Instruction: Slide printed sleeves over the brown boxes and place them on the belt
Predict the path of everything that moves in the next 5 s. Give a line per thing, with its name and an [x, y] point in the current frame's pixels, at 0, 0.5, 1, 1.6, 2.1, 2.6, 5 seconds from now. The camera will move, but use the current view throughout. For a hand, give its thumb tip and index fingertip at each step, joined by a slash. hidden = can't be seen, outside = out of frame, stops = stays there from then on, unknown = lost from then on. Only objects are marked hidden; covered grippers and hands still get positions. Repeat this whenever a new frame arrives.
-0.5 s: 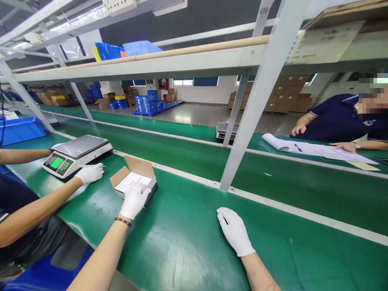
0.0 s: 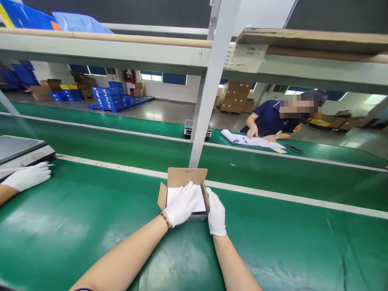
printed product box with brown inner flaps: [185, 198] [185, 193] [184, 195] [187, 192] [185, 193] [187, 187] [182, 188]
left hand: [195, 200]/[197, 189] [194, 194]/[194, 192] [172, 192]/[163, 181] [202, 212]/[201, 199] [199, 211]/[207, 202] [180, 187]/[175, 181] unknown
right hand: [208, 195]/[204, 188] [195, 198]/[189, 195] [195, 197]/[189, 196] [203, 185]/[197, 185] [203, 196]/[202, 193] [198, 192]/[199, 186] [199, 200]/[194, 198]

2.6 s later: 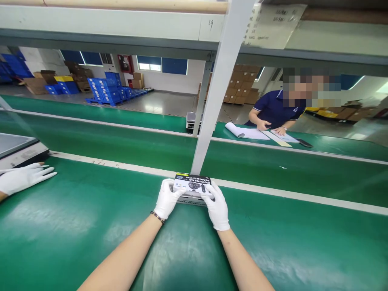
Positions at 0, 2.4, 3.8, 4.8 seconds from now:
printed product box with brown inner flaps: [192, 189] [187, 191] [187, 187] [324, 227]
right hand: [203, 193]/[203, 185] [205, 202]/[199, 200] [196, 187]/[197, 182] [206, 200]/[206, 195]

